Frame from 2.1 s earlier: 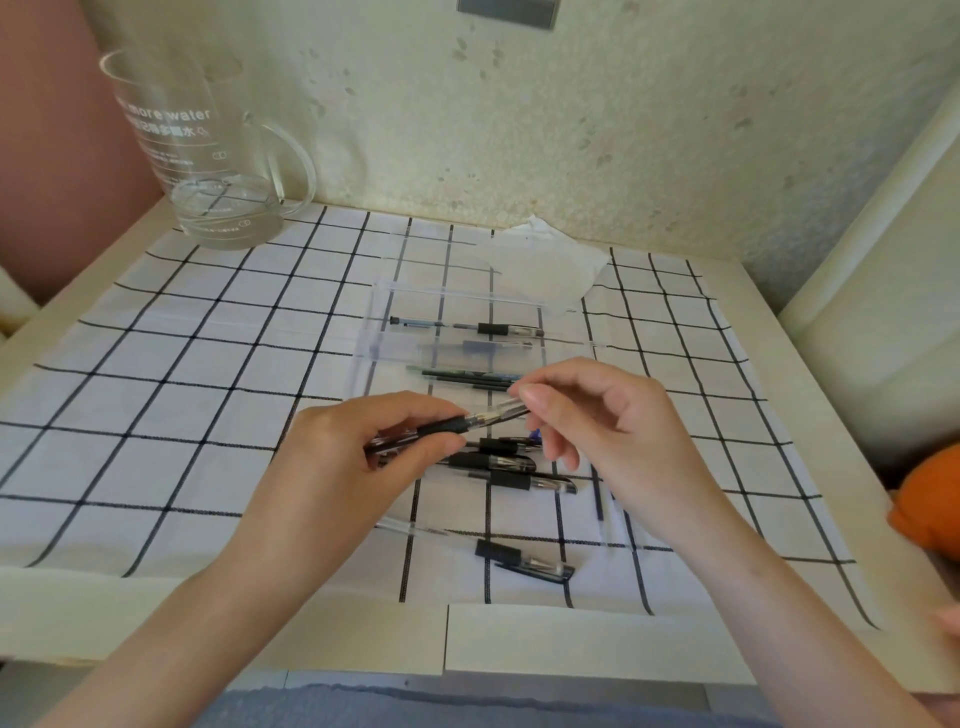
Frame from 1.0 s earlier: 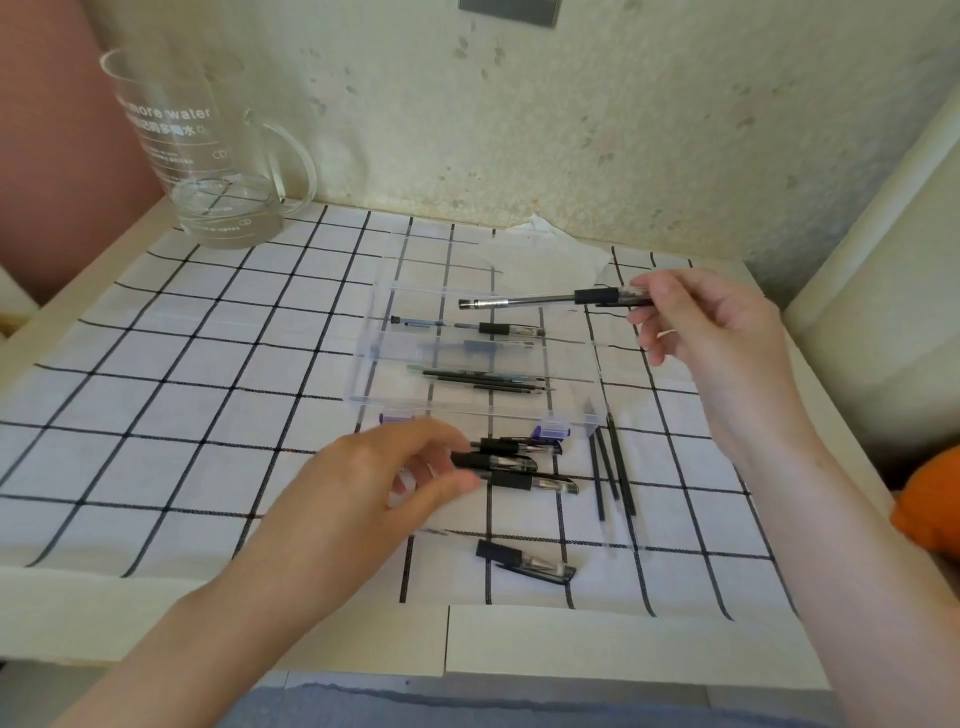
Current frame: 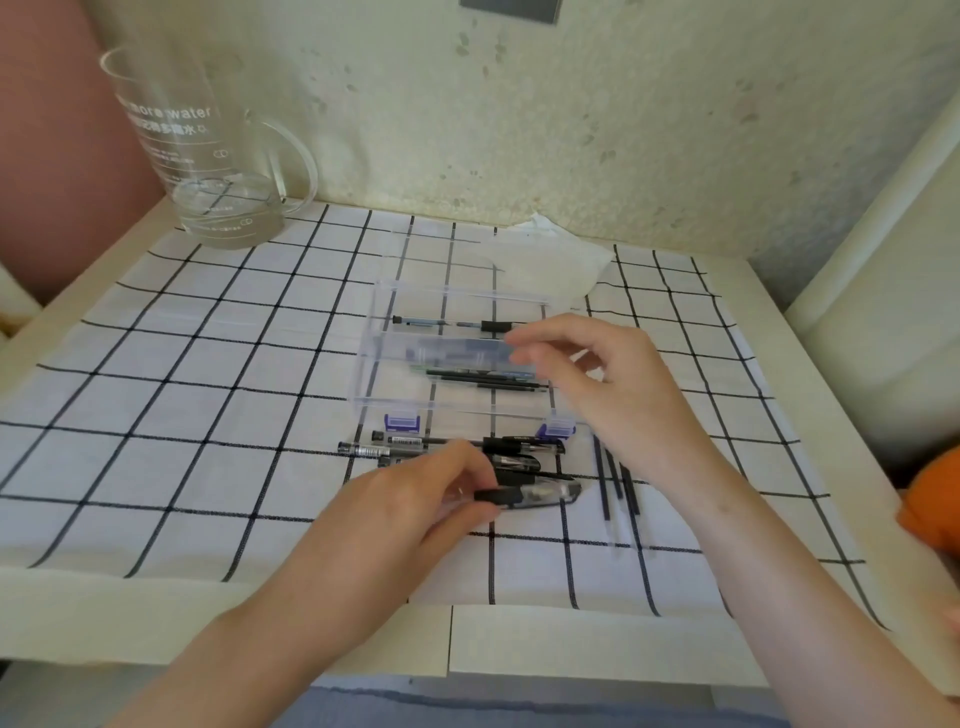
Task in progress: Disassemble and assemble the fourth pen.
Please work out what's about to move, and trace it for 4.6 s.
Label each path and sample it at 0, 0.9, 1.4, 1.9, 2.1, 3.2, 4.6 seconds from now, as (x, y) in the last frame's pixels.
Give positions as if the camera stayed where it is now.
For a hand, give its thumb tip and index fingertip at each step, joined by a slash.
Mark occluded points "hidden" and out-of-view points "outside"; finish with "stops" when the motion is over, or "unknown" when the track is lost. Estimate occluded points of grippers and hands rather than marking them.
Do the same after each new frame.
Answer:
clear gel pen with black grip: (477, 495) (415, 467) (403, 454) (419, 452) (427, 463) (423, 465) (417, 458)
clear pen cap with black clip: (546, 492) (506, 441) (558, 422) (519, 510) stops
silver pen tip cone: hidden hidden (471, 434) (489, 441) (497, 448) (498, 448) (538, 442)
left hand: (501, 509)/(498, 493) (500, 478)/(471, 451) (491, 468)/(452, 436) (474, 465)/(482, 441) (488, 474)/(488, 449) (499, 487)/(491, 459) (477, 473)/(482, 447)
right hand: (528, 342)/(501, 336) (476, 447)/(478, 452) (514, 438)/(515, 434) (481, 484)/(481, 462) (486, 444)/(483, 456) (484, 444)/(491, 447) (528, 440)/(528, 440)

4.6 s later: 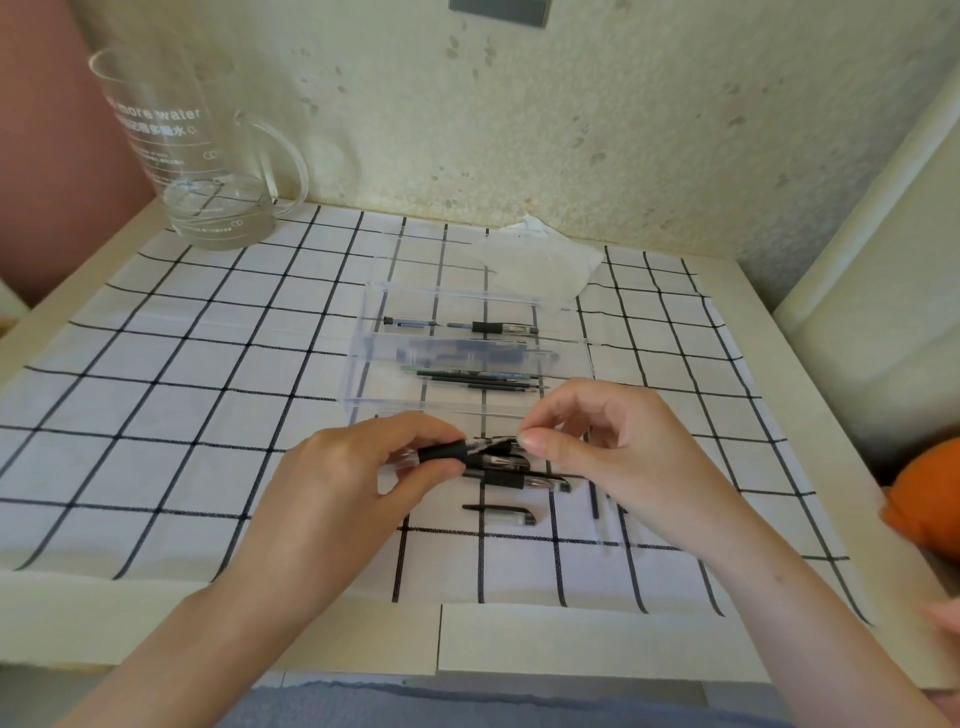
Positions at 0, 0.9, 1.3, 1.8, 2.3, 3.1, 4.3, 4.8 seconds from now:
clear gel pen with black grip: (405, 458) (424, 449) (437, 458) (431, 457) (432, 459) (430, 465) (423, 462) (418, 451)
silver pen tip cone: (523, 441) (517, 542) stops
black ink refill: hidden (484, 411) (504, 404) (643, 330) (620, 467) hidden hidden (613, 488)
black ink refill: hidden hidden hidden hidden (491, 385) (464, 388) (485, 358) (549, 319)
left hand: (465, 473)/(470, 447) (475, 458)/(469, 430) (484, 462)/(481, 443) (474, 463)/(475, 446) (475, 466)/(476, 450) (478, 475)/(474, 452) (468, 469)/(471, 449) (463, 459)/(466, 438)
right hand: (516, 440)/(516, 440) (485, 443)/(479, 440) (534, 378)/(521, 379) (672, 306)/(666, 314) (606, 395)/(611, 410) (463, 412)/(475, 386) (486, 371)/(481, 330) (537, 327)/(511, 315)

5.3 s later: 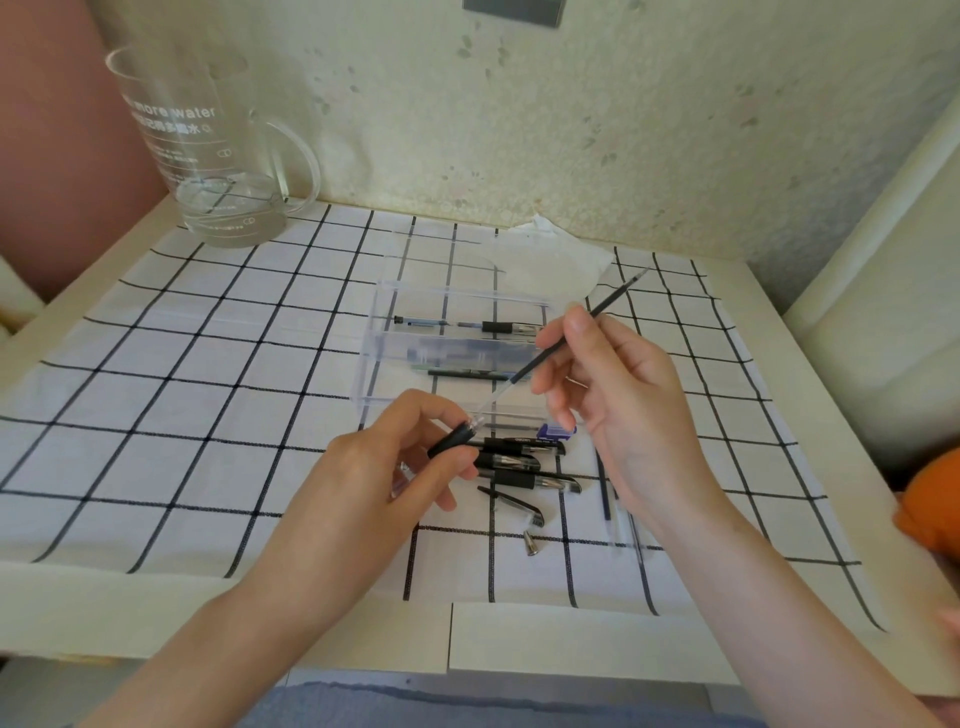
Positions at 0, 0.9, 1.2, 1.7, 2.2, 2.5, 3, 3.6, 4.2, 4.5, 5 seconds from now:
silver pen tip cone: (530, 543) (530, 543) (526, 548) (539, 399) (500, 399) (484, 415) stops
black ink refill: (562, 342) (477, 401) (480, 403) (485, 405) (482, 415) hidden hidden hidden hidden hidden hidden
right hand: (568, 312)/(532, 348) (507, 502)/(529, 505) (504, 555)/(523, 541) (533, 400)/(530, 401) (500, 408)/(484, 400) (482, 422)/(480, 419) (485, 417)/(498, 427) (480, 431)/(473, 419) (481, 429)/(468, 411) (476, 423)/(468, 416) (474, 400)/(482, 422)

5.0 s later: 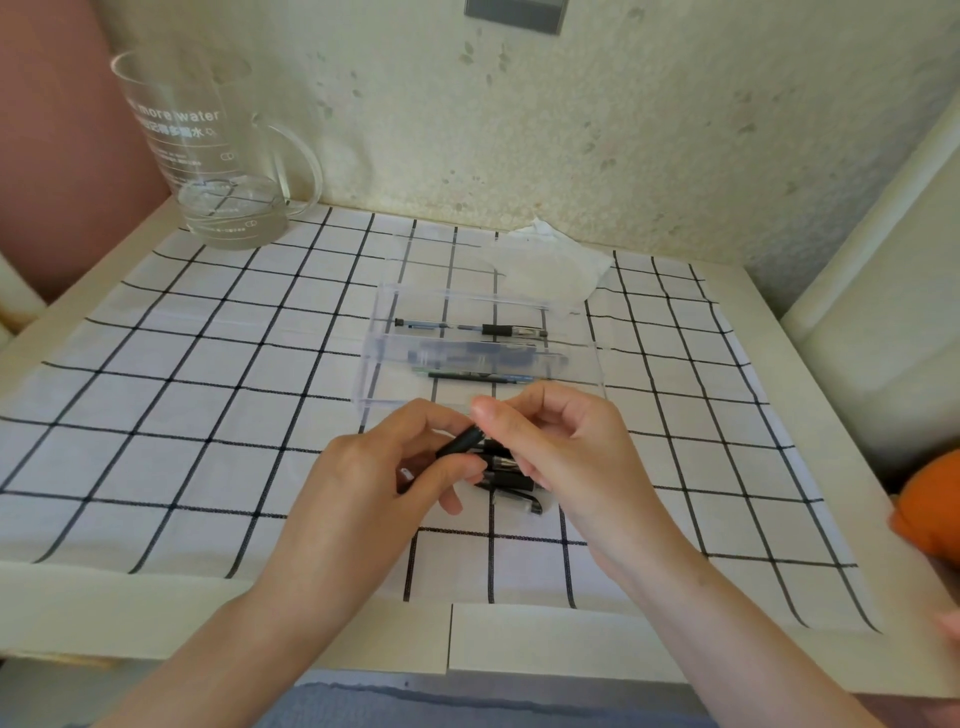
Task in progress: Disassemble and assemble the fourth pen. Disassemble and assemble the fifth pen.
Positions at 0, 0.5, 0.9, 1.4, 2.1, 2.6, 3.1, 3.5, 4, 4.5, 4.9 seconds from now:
clear gel pen with black grip: (435, 455) (409, 429) (416, 435) (419, 436) (431, 454) (435, 459) (562, 323) (508, 312) (480, 332) stops
clear gel pen with black grip: (492, 477) (492, 477) (492, 477) (492, 477) (492, 477) (492, 477) (492, 477) (492, 477) (480, 483) (471, 449) (460, 468)
clear pen cap with black clip: (516, 498) (516, 498) (502, 507) (548, 420) (516, 425) (506, 436) (640, 320) (574, 305) (534, 335) stops
silver pen tip cone: (485, 423) (469, 390) (479, 402) (485, 405) (495, 429) hidden hidden hidden hidden hidden hidden
clear pen cap with black clip: (557, 485) (557, 485) (557, 485) (557, 485) (557, 485) (557, 485) (557, 485) (557, 485) (557, 488) (545, 443) (518, 451)
left hand: (486, 461)/(486, 437) (458, 433)/(455, 416) (467, 443)/(475, 422) (470, 447)/(481, 427) (487, 473)/(505, 442) (479, 477)/(496, 459) (471, 463)/(465, 442) (466, 484)/(474, 471) (460, 504)/(476, 482) (457, 453)/(459, 444) (507, 479)/(507, 455)
right hand: (475, 402)/(483, 424) (495, 507)/(504, 485) (500, 530)/(507, 519) (556, 403)/(524, 400) (506, 433)/(495, 422) (497, 438)/(487, 435) (655, 304)/(642, 303) (571, 306)/(560, 291) (554, 313)/(529, 301) (513, 455)/(498, 436) (482, 462)/(485, 452)

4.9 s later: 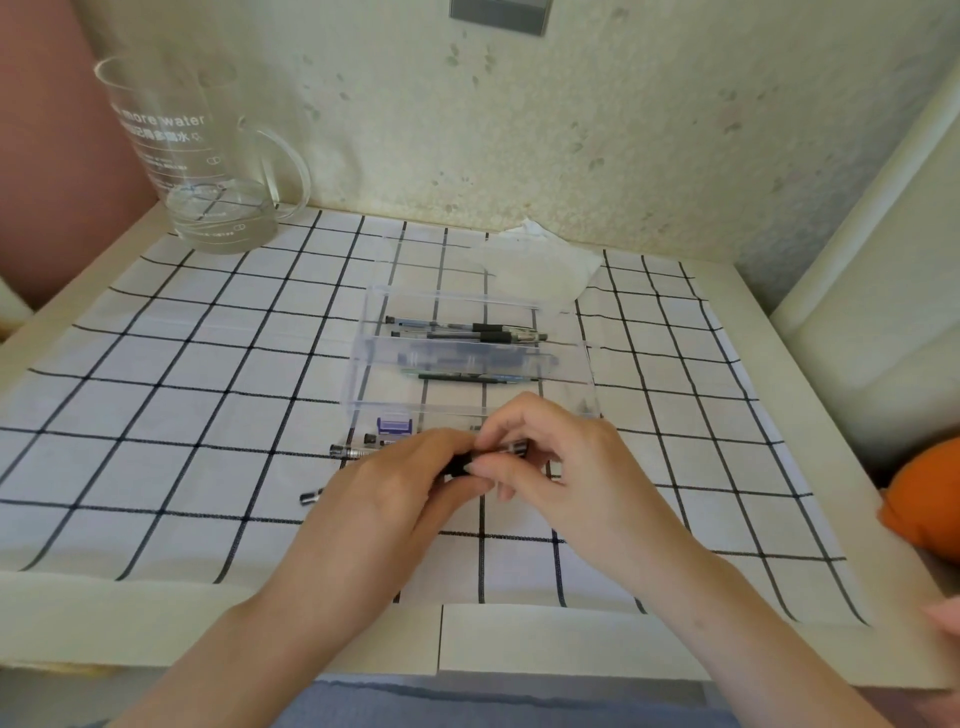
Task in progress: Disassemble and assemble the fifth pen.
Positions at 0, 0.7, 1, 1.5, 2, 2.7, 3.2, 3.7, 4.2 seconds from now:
clear gel pen with black grip: (441, 468) (386, 437) (405, 445) (454, 470) (446, 454) (449, 443) (449, 445) (444, 454) (446, 454)
clear pen cap with black clip: (504, 450) (527, 472) (484, 512) (504, 507) stops
silver pen tip cone: hidden (442, 400) (459, 407) (490, 430) (488, 415) (482, 410) (480, 416) (489, 425) (485, 423)
left hand: (495, 479)/(496, 455) (437, 432)/(437, 417) (455, 442)/(458, 426) (495, 473)/(493, 462) (479, 455)/(491, 452) (479, 448)/(487, 447) (484, 451)/(489, 447) (488, 459)/(489, 453) (489, 462)/(491, 452)
right hand: (470, 463)/(473, 452) (502, 484)/(502, 472) (465, 508)/(470, 490) (489, 430)/(487, 434) (487, 422)/(484, 431) (480, 404)/(458, 396) (474, 412)/(467, 415) (489, 416)/(481, 406) (490, 418)/(479, 407)

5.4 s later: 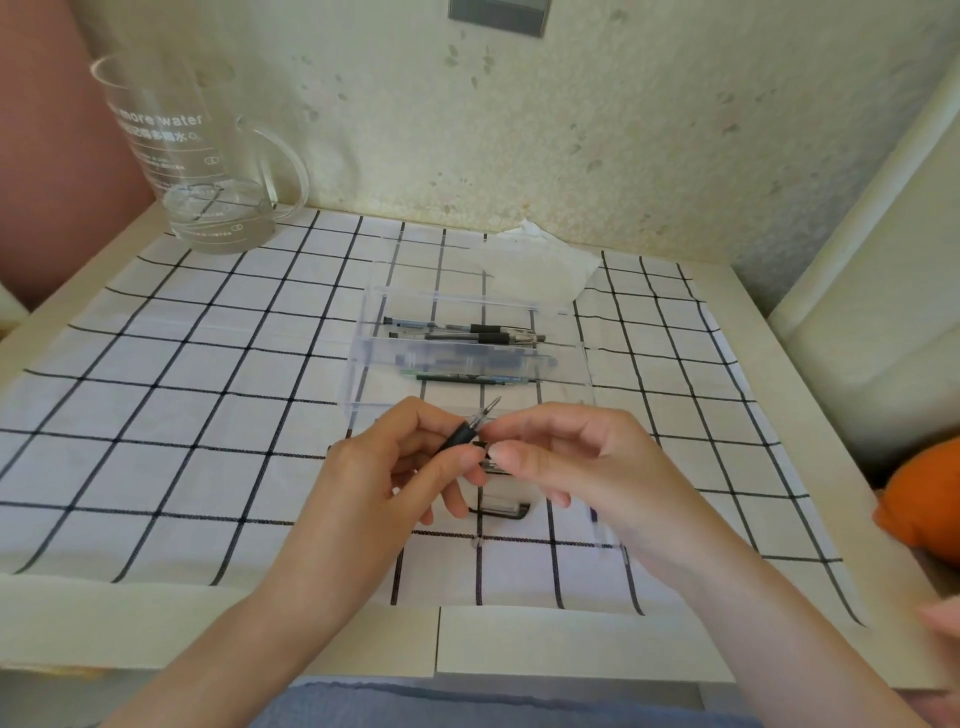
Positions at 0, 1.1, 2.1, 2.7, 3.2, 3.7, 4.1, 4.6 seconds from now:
clear gel pen with black grip: (441, 449) (446, 478) (440, 475) (430, 465) (407, 435) stops
black ink refill: (486, 410) (612, 476) hidden (607, 491) stops
mostly clear ink refill: hidden (498, 430) (489, 426) (478, 369) (532, 360) (535, 351) (534, 355) (529, 362)
left hand: (478, 455)/(480, 446) (496, 479)/(497, 478) (488, 480)/(490, 474) (481, 467)/(476, 462) (443, 435)/(460, 416) (448, 432)/(461, 410) (446, 432)/(470, 399) (443, 434)/(470, 415)
right hand: (493, 454)/(479, 437) (603, 391)/(596, 402) (469, 420)/(487, 407) (502, 370)/(501, 363) (603, 305)/(576, 316) (605, 308)/(585, 317) (598, 314)/(577, 321) (589, 315)/(575, 343)

